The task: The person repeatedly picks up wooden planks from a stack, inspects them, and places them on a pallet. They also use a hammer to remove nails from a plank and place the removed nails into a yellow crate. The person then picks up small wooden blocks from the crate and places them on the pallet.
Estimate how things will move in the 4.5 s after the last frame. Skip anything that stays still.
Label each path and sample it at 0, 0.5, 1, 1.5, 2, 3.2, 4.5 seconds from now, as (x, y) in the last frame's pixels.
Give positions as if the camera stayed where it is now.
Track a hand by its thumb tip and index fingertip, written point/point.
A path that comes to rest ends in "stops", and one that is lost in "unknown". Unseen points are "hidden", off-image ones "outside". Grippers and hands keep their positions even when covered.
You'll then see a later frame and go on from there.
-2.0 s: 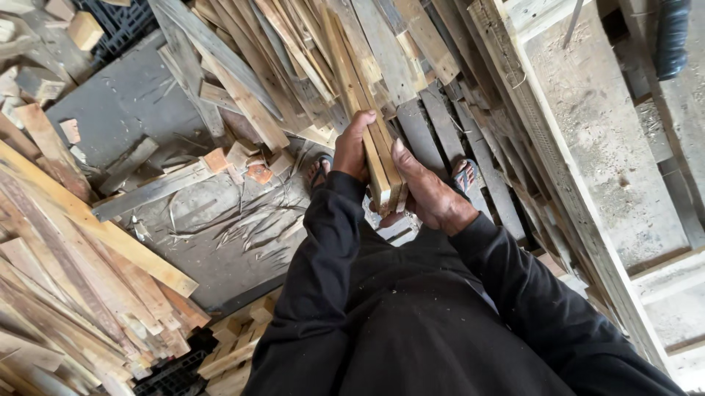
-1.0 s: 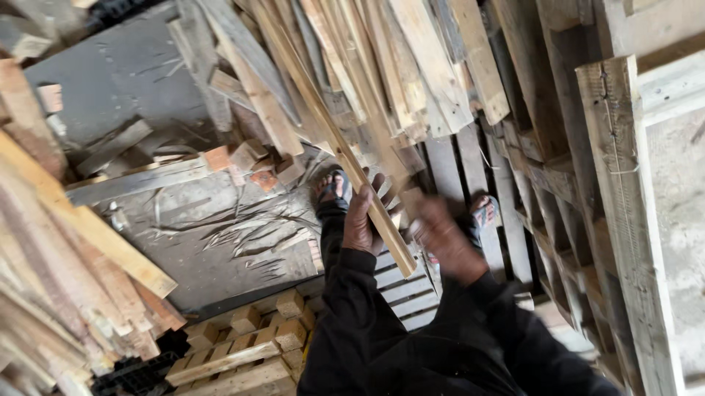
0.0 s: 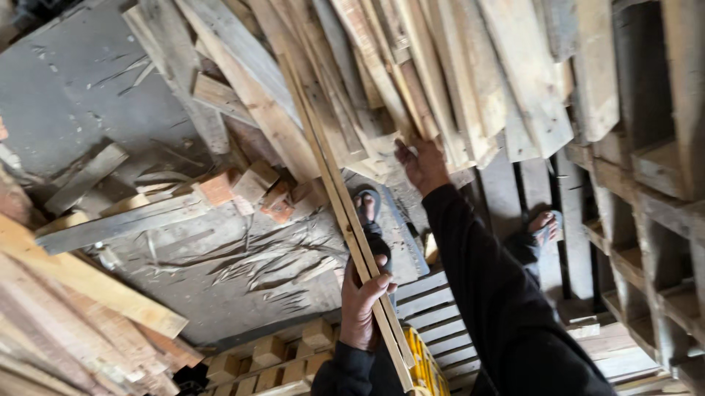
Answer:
bundle of light wooden planks: (344, 215) (335, 205) (411, 286) outside outside hidden hidden
left hand: (382, 277)/(374, 253) (379, 268)/(368, 231) (465, 346)/(460, 328) outside outside outside (401, 282)/(381, 263)
right hand: (409, 126)/(408, 125) (428, 304)/(415, 286) (482, 343)/(434, 280) outside outside outside (508, 333)/(501, 310)

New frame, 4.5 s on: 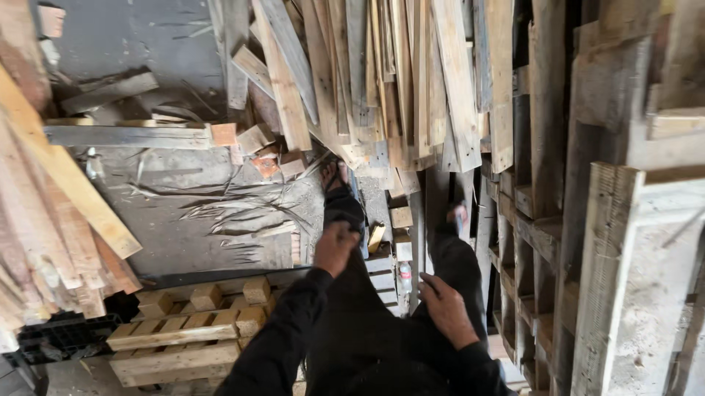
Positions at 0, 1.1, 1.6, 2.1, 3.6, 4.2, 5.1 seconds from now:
bundle of pale wooden planks: hidden hidden (335, 118) (436, 98) (474, 104) (457, 152) outside
left hand: (361, 233)/(351, 222) (368, 117)/(360, 120) (335, 162)/(343, 167) (397, 106)/(390, 111) (424, 131)/(399, 110) (475, 210)/(451, 179) outside
right hand: (420, 281)/(421, 270) (384, 148)/(382, 144) (346, 164)/(347, 166) (421, 158)/(423, 151) (457, 173)/(461, 156) (465, 242)/(464, 212) outside

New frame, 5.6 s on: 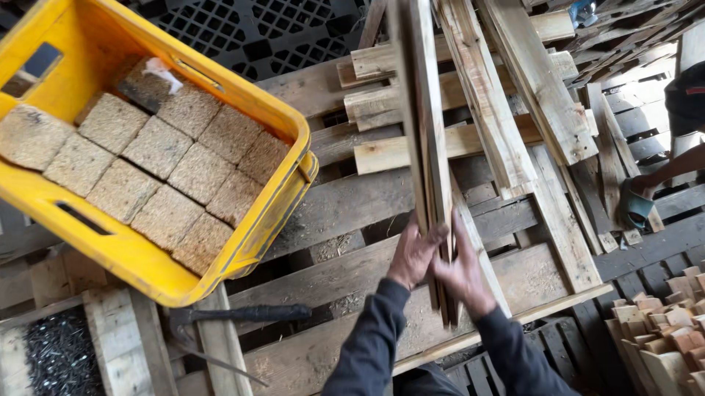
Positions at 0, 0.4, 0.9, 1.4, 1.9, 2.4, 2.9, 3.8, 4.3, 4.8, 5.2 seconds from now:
bundle of pale wooden planks: (427, 148) (435, 135) (421, 127) (410, 99) (451, 128) (445, 107) hidden hidden hidden hidden hidden
left hand: (441, 235)/(431, 206) (391, 279)/(377, 272) (385, 273)/(372, 264) (363, 278)/(351, 270) (362, 286)/(351, 278) (368, 285)/(357, 276) (353, 285)/(339, 277) outside outside outside outside
right hand: (425, 263)/(459, 213) (453, 214)/(481, 165) (468, 222)/(483, 170) (446, 180)/(458, 127) (459, 222)/(487, 178) (450, 194)/(482, 147) (351, 290)/(341, 280) outside outside outside outside

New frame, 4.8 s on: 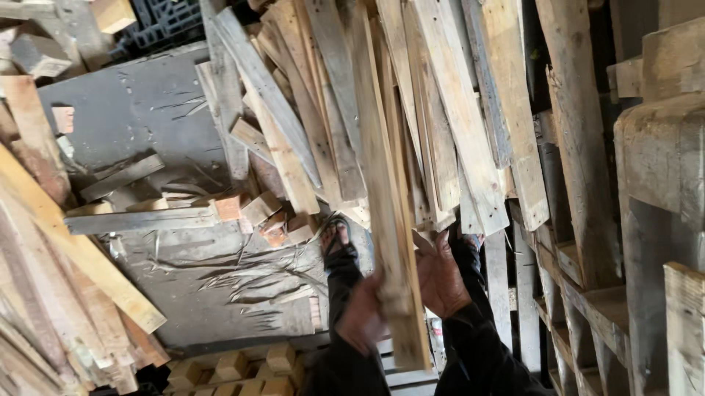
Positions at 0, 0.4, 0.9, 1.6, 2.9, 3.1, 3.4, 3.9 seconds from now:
bundle of tan wooden planks: (388, 198) (404, 265) (444, 320) hidden outside outside hidden hidden
left hand: (388, 270)/(404, 264) (375, 315)/(390, 295) (460, 274)/(412, 220) outside outside outside outside (342, 266)/(339, 260)
right hand: (438, 232)/(400, 239) (399, 293)/(407, 265) outside/(480, 292) outside outside outside outside (406, 279)/(409, 268)

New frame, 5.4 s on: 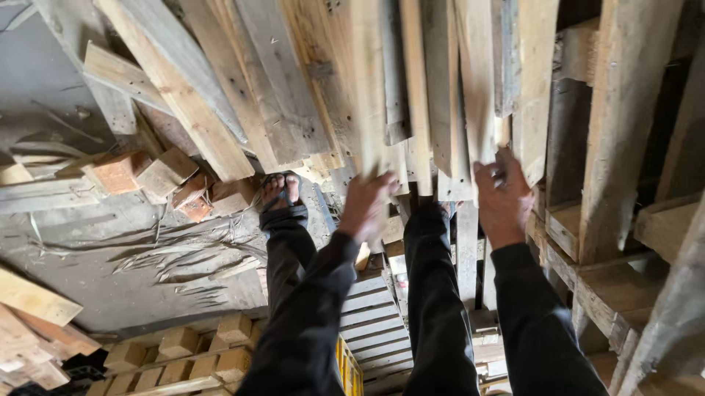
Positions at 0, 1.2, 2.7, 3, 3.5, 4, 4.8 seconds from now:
bundle of orange-edged wooden planks: (369, 93) (280, 140) (322, 130) (319, 153) (326, 176) (324, 168) (281, 144)
weathered grey plank: (507, 49) (512, 60) (417, 73) (417, 73) (438, 131) (399, 121) hidden
left hand: (400, 159)/(396, 164) (340, 237)/(328, 222) (400, 222)/(383, 199) (383, 236)/(364, 212) (397, 265)/(378, 241) (402, 267)/(390, 245) (352, 252)/(333, 224)
right hand: (466, 155)/(491, 134) (509, 107)/(495, 113) (496, 131)/(512, 120) (502, 143)/(514, 137) (453, 212)/(457, 189) (482, 175)/(490, 164) (448, 189)/(451, 171)

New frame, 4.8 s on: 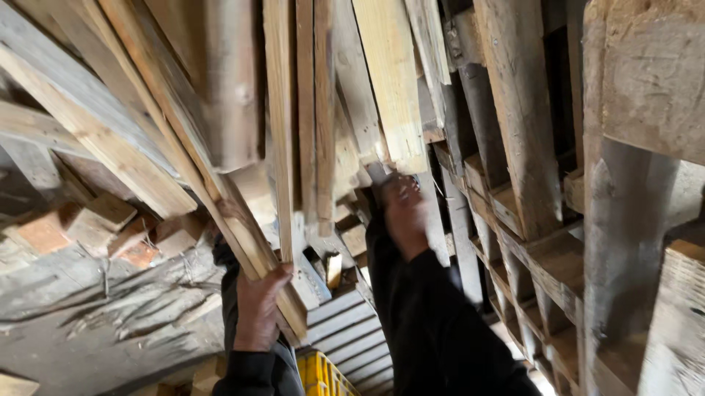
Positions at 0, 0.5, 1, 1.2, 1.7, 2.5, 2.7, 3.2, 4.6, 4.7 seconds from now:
bundle of orange-edged wooden planks: (198, 165) (254, 158) (196, 185) (140, 219) (124, 191) (304, 112) (297, 108) (306, 131) outside outside
wide reddish-grey plank: (235, 82) outside outside outside outside outside outside outside hidden hidden
left hand: (290, 265)/(274, 240) (355, 229)/(328, 206) (348, 278)/(328, 260) (327, 304)/(299, 287) (332, 280)/(313, 261) (350, 267)/(323, 232) (353, 268)/(331, 238) (348, 247)/(356, 238) outside outside
right hand: (385, 185)/(386, 167) (404, 154)/(446, 132) (404, 175)/(414, 147) (333, 208)/(326, 194) (456, 53)/(466, 63) (433, 79)/(437, 91) (424, 62)/(440, 76) (390, 171)/(416, 133) outside outside

